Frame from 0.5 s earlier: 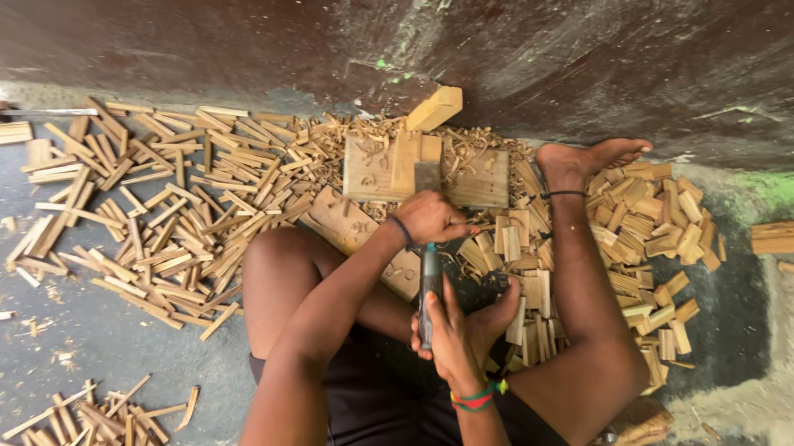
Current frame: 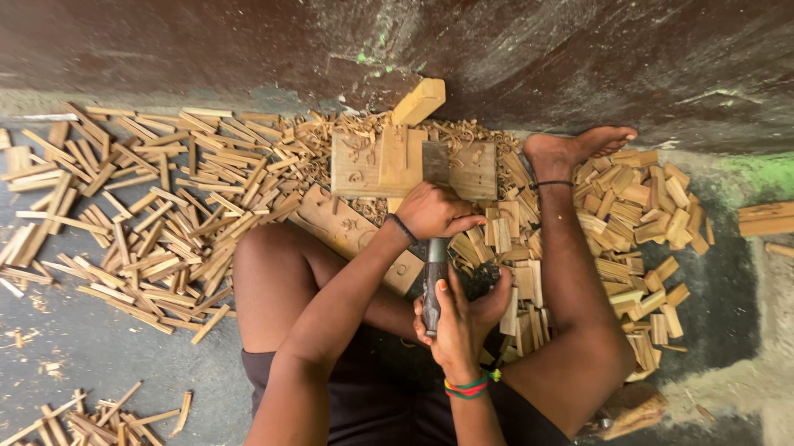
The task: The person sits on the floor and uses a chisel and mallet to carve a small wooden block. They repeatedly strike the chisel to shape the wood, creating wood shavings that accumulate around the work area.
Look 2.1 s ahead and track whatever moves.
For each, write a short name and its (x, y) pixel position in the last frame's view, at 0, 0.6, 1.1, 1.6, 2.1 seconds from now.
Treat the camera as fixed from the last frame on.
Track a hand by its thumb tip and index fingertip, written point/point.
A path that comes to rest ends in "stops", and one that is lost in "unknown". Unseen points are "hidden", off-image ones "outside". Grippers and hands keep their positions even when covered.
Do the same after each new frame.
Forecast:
wide-bladed chisel with dark handle: (437, 248) (430, 266) (425, 261) (422, 248) (422, 225)
left hand: (480, 223)/(464, 217) (466, 233)/(442, 238) (461, 231)/(439, 233) (457, 218)/(450, 220) (457, 196)/(438, 198)
right hand: (442, 283)/(442, 259) (440, 303)/(441, 277) (430, 298)/(433, 273) (424, 284)/(428, 262) (422, 255)/(426, 236)

